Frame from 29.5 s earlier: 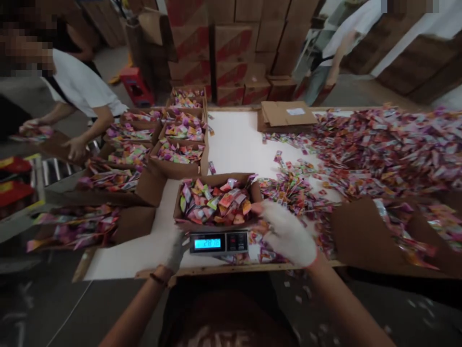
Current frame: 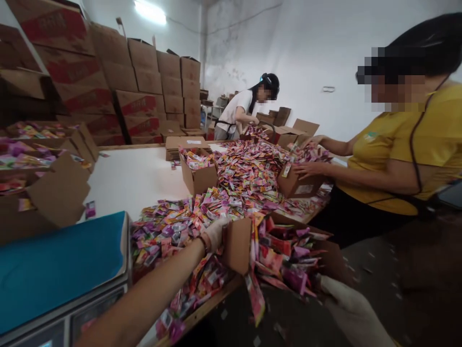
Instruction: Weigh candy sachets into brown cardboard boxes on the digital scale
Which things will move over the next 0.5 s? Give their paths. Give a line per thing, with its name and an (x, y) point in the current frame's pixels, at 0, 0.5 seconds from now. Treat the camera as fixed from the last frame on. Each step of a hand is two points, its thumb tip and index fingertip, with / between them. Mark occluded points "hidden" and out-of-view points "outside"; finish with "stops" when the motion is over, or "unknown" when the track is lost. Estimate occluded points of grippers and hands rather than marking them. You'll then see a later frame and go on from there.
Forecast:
brown cardboard box of candy sachets: (283, 255) (159, 213)
right hand: (323, 299)/(310, 294) (216, 230)/(213, 239)

